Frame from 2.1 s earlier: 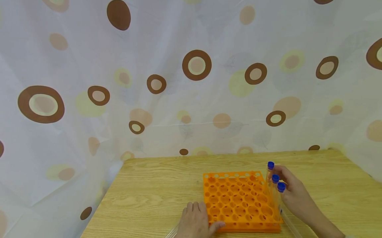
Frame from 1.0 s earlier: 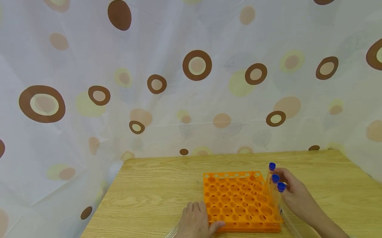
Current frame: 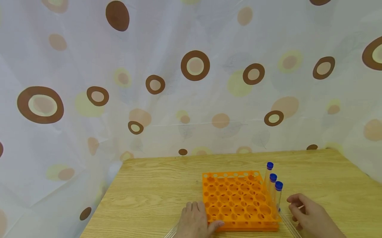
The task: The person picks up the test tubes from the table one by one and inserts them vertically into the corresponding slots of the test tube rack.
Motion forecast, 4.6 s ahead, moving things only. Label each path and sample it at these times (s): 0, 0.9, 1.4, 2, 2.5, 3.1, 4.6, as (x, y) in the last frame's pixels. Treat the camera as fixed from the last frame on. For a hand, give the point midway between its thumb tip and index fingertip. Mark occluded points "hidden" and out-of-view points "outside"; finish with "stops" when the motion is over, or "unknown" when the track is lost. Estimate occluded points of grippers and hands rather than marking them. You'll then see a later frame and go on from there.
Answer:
clear test tube with blue cap: (289, 225) (288, 225) (289, 225) (289, 223) (290, 217) (293, 210) (277, 171)
right hand: (288, 199) (284, 216) (286, 218) (287, 217) (285, 207) (282, 191) (277, 160)

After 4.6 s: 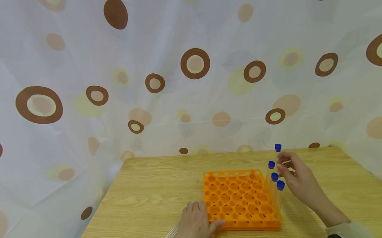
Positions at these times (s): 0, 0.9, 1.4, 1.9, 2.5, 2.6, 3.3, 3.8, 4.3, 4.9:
clear test tube with blue cap: (279, 170) (270, 169) (267, 170) (265, 172) stops
right hand: (278, 159) (273, 158) (270, 160) (270, 165) (269, 168) (271, 170) (277, 178) (282, 195) (276, 211) (275, 216)

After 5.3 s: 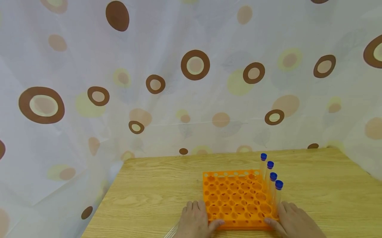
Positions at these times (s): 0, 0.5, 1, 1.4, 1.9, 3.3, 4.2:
clear test tube with blue cap: (170, 232) (170, 232) (170, 232) (170, 232) (170, 232) (172, 215) (200, 197)
left hand: (216, 214) (216, 212) (199, 204) (181, 207) (178, 222) (178, 212) (206, 190)

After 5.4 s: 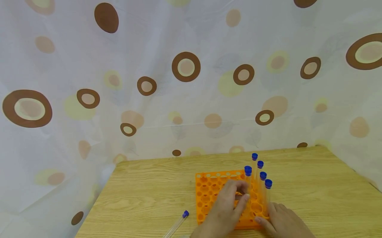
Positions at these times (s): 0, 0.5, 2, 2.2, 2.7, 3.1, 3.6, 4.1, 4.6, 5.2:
clear test tube with blue cap: (247, 196) (249, 200) (253, 204) stops
left hand: (250, 188) (254, 193) (253, 198) (249, 195) (227, 187) (202, 191) (184, 204) (177, 216) (178, 227) (178, 229)

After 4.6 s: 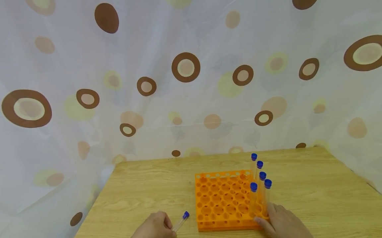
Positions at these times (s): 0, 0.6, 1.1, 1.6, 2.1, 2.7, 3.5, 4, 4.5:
clear test tube with blue cap: (176, 228) (176, 229) (176, 224) (178, 210) (193, 190) (224, 180) (245, 186) (248, 192) hidden
left hand: (177, 228) (177, 229) (181, 221) (188, 199) (200, 183) (229, 175) (249, 181) (251, 187) unknown

